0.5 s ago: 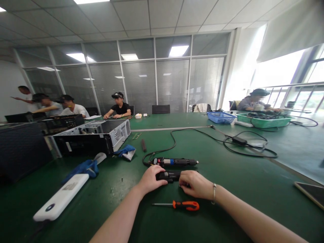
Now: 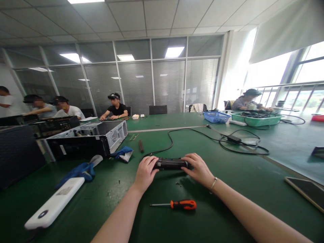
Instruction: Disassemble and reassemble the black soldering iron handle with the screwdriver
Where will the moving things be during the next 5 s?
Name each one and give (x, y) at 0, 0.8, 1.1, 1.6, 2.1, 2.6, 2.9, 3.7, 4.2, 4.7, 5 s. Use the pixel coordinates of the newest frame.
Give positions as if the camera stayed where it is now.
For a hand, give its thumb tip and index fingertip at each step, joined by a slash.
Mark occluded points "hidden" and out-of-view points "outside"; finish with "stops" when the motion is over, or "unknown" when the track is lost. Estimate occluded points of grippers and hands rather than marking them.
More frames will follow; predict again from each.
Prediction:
black corded soldering iron handle: (171, 164) (169, 163) (172, 168) (172, 169) (173, 169) (173, 169) (173, 169) (176, 171) (176, 172) (174, 170) (174, 170)
black handle casing half: (171, 163) (169, 162) (172, 167) stops
left hand: (157, 169)/(160, 159) (156, 170)/(155, 159) (158, 173)/(158, 163) (161, 175)/(160, 164) (160, 175)/(159, 164) (159, 176)/(158, 165) (159, 176)/(159, 166) (160, 179)/(159, 167) (160, 180)/(159, 169) (161, 176)/(160, 168) (161, 173)/(161, 165)
right hand: (183, 168)/(181, 161) (181, 165)/(177, 158) (185, 171)/(180, 163) (186, 172)/(182, 165) (186, 171)/(180, 163) (184, 172)/(179, 164) (184, 172)/(180, 164) (181, 182)/(174, 186) (176, 179)/(172, 180) (181, 164)/(180, 164) (180, 158)/(181, 160)

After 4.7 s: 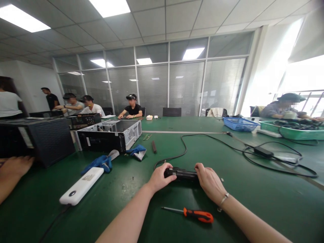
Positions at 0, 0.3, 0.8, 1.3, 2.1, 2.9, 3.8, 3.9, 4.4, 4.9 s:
black corded soldering iron handle: (188, 175) (189, 174) (190, 174) (189, 171) (189, 170) (187, 169) (190, 170) (190, 170) (192, 174) (195, 174)
left hand: (175, 178)/(173, 169) (175, 175)/(175, 167) (177, 175)/(177, 163) (177, 174)/(175, 165) (172, 167)/(174, 163) (169, 167)/(172, 163) (169, 167)/(172, 162) (169, 168)/(172, 162) (174, 177)/(178, 168) (175, 177)/(179, 169)
right hand: (197, 169)/(195, 169) (196, 163)/(197, 165) (193, 161)/(193, 163) (196, 167)/(196, 169) (195, 179)/(193, 182) (199, 176)/(197, 181) (207, 179)/(205, 182) (205, 179)/(204, 182) (191, 170)/(189, 172) (186, 171)/(186, 174)

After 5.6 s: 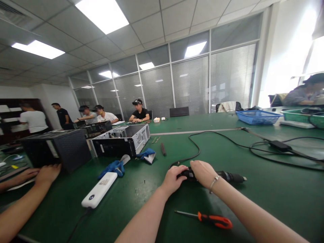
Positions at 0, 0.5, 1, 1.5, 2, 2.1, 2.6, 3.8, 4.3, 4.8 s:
black handle casing half: (191, 173) (196, 173) (194, 174) (196, 173) (198, 172) (197, 172) (193, 173) (204, 172) stops
orange and black screwdriver: (207, 218) (207, 218) (207, 218) (207, 218) (207, 218) (207, 218) (207, 218) (205, 216) (203, 157) (198, 150)
right hand: (195, 168)/(193, 169) (196, 168)/(199, 174) (194, 168)/(196, 174) (192, 166)/(196, 170) (195, 165)/(191, 166) (194, 166)/(192, 168) (193, 170)/(191, 172) (216, 232)/(211, 216) (206, 158)/(202, 154) (199, 149)/(196, 137)

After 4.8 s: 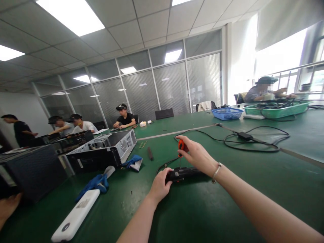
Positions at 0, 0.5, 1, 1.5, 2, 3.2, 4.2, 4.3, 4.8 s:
black handle casing half: (187, 171) (185, 173) (183, 173) (179, 173) stops
orange and black screwdriver: (181, 151) (177, 156) (176, 158) (174, 159) (175, 157) (175, 158) (176, 157) (176, 158) (174, 161)
right hand: (181, 151)/(177, 139) (177, 156)/(172, 148) (177, 158)/(171, 150) (177, 161)/(167, 150) (177, 159)/(167, 146) (178, 159)/(167, 146) (178, 158)/(168, 146) (178, 159)/(168, 148) (178, 163)/(167, 157)

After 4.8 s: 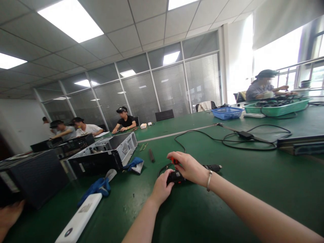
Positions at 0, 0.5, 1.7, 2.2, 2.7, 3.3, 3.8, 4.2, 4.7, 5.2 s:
right hand: (179, 165)/(168, 159) (178, 164)/(164, 155) (177, 164)/(165, 155) (179, 164)/(166, 154) (177, 167)/(167, 158) (179, 165)/(166, 156) (180, 165)/(167, 154) (179, 166)/(170, 157) (180, 164)/(170, 153) (180, 160)/(172, 152)

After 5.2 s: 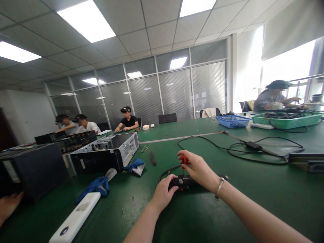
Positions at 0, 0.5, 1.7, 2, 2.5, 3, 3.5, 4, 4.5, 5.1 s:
black corded soldering iron handle: (193, 182) (193, 181) (194, 182) (194, 182) (196, 181) (194, 181) (196, 177) (244, 163) (275, 164) (273, 164)
black handle casing half: (187, 181) (188, 180) (188, 181) (191, 180) (194, 180) (193, 179) (195, 175) (242, 162) (273, 163) (271, 162)
orange and black screwdriver: (184, 163) (184, 164) (184, 165) (184, 162) (198, 218) (205, 226) stops
left hand: (177, 189)/(178, 180) (177, 189)/(178, 180) (177, 189)/(178, 180) (177, 190)/(178, 180) (177, 189)/(178, 179) (177, 188)/(179, 179) (172, 185)/(173, 175) (171, 187)/(173, 184) stops
right hand: (186, 165)/(178, 156) (185, 166)/(179, 158) (180, 167)/(177, 156) (179, 164)/(181, 156) (183, 228)/(180, 215) (205, 186)/(200, 173) (210, 181)/(206, 174) (255, 170)/(258, 169) (286, 169)/(293, 175) (287, 170)/(293, 170)

